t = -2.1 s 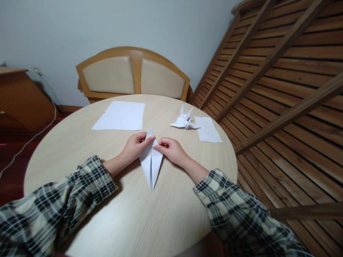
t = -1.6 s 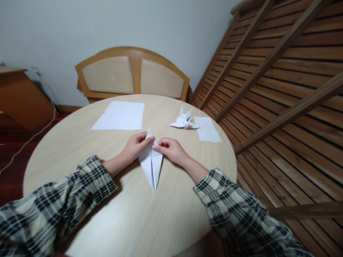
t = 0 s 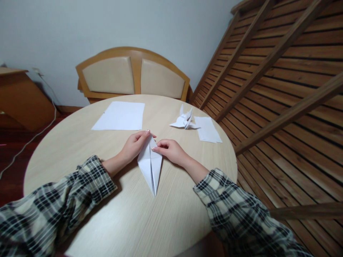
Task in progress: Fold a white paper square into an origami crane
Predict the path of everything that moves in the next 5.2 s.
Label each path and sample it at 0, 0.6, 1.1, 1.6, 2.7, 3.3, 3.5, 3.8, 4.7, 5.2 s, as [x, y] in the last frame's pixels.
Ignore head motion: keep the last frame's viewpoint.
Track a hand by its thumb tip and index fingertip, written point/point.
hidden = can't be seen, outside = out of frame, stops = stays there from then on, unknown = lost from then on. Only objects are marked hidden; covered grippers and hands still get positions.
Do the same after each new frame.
white diamond-shaped folded paper: [151, 160] [150, 160] [151, 159] [149, 162] [149, 162] [148, 163] [148, 164] [148, 164] [155, 154] [153, 149]
left hand: [152, 133]/[154, 139] [154, 138]/[151, 143] [156, 140]/[153, 144] [157, 142]/[152, 146] [157, 141]/[151, 146] [157, 142]/[149, 147] [156, 141]/[148, 147] [156, 139]/[150, 145] [159, 143]/[154, 147] [156, 142]/[154, 144]
right hand: [151, 149]/[155, 153] [151, 150]/[158, 153] [151, 150]/[157, 153] [150, 150]/[157, 155] [152, 147]/[158, 153] [153, 148]/[158, 155] [152, 149]/[156, 156] [150, 149]/[155, 155] [159, 138]/[161, 145] [158, 140]/[159, 144]

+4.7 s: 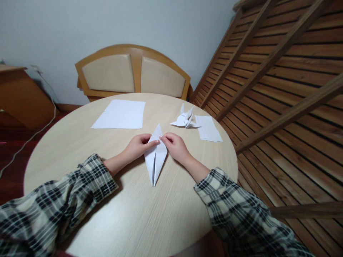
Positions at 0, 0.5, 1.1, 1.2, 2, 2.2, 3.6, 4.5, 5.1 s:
left hand: [160, 142]/[155, 146] [157, 141]/[155, 143] [155, 138]/[152, 141] [154, 137]/[151, 141] [152, 138]/[150, 129] [152, 141]/[152, 126] [155, 153]/[156, 143] [153, 157]/[160, 147] [152, 160]/[158, 154]
right hand: [159, 137]/[162, 144] [159, 139]/[160, 143] [159, 140]/[162, 145] [158, 140]/[161, 145] [159, 145]/[160, 144] [159, 147]/[156, 142] [158, 153]/[157, 141] [159, 162]/[156, 156] [156, 159]/[159, 158]

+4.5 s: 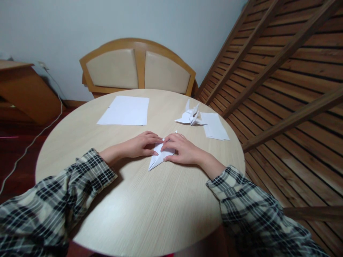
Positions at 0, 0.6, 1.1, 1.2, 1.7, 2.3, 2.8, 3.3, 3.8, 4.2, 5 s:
left hand: [158, 155]/[165, 145] [157, 157]/[162, 152] [159, 166]/[162, 151] [159, 166]/[162, 151] [162, 166]/[162, 150] [162, 165]/[162, 151] [160, 167]/[163, 150] stops
right hand: [164, 159]/[161, 154] [161, 156]/[164, 156] [160, 158]/[164, 155] [160, 158]/[164, 155] [160, 157]/[164, 155] [160, 156]/[164, 155] [159, 158]/[164, 156] [160, 158]/[163, 152] [158, 163]/[160, 144] [158, 162]/[162, 144] [165, 156]/[168, 143]

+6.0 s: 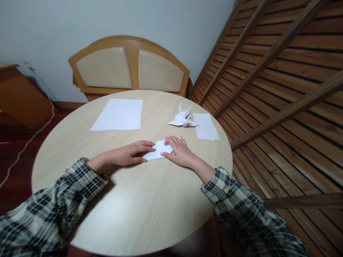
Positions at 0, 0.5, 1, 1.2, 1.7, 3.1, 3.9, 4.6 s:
left hand: [146, 160]/[156, 152] [144, 155]/[154, 150] [147, 151]/[158, 149] [152, 161]/[163, 154] [154, 166]/[164, 155] [159, 163]/[164, 149] [158, 166]/[163, 150] [157, 166]/[159, 150]
right hand: [161, 154]/[164, 146] [164, 149]/[165, 147] [166, 149]/[166, 146] [166, 148]/[166, 146] [168, 146]/[166, 146] [170, 145]/[171, 133] [176, 141]/[175, 133] [181, 141]/[174, 135]

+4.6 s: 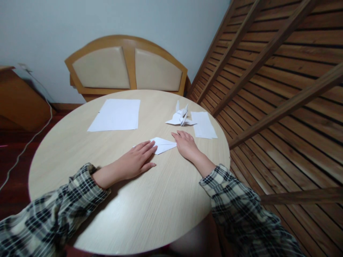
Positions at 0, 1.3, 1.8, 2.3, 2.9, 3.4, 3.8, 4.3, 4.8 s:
white diamond-shaped folded paper: [158, 146] [154, 151] [155, 152] [155, 153] [156, 151] [155, 152] [155, 152] [159, 144] [158, 142]
left hand: [155, 165]/[157, 149] [151, 144]/[150, 146] [152, 146]/[151, 150] [153, 148]/[153, 152] [148, 146]/[156, 142] [152, 145]/[153, 147] [151, 143]/[150, 148] [148, 140]/[143, 148] [145, 137]/[140, 146]
right hand: [179, 140]/[172, 134] [156, 145]/[157, 144] [156, 143]/[156, 148] [155, 145]/[154, 148] [160, 140]/[159, 144] [157, 144]/[156, 145] [157, 142]/[159, 145] [167, 133]/[167, 139] [170, 130]/[176, 140]

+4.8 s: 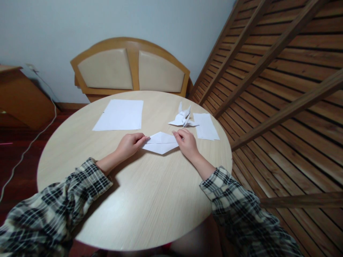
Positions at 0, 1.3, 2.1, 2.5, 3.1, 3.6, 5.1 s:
white diamond-shaped folded paper: [161, 143] [159, 148] [160, 150] stops
left hand: [148, 138]/[143, 146] [152, 154]/[153, 148] [156, 161]/[156, 152] [156, 157]/[155, 153] [155, 158]/[154, 155] [155, 157]/[153, 157] [155, 153]/[152, 156]
right hand: [173, 131]/[179, 141] [173, 139]/[173, 141] [169, 144]/[166, 145] [160, 161]/[159, 154] [161, 160]/[161, 156] [161, 159]/[162, 158] [161, 152]/[163, 155]

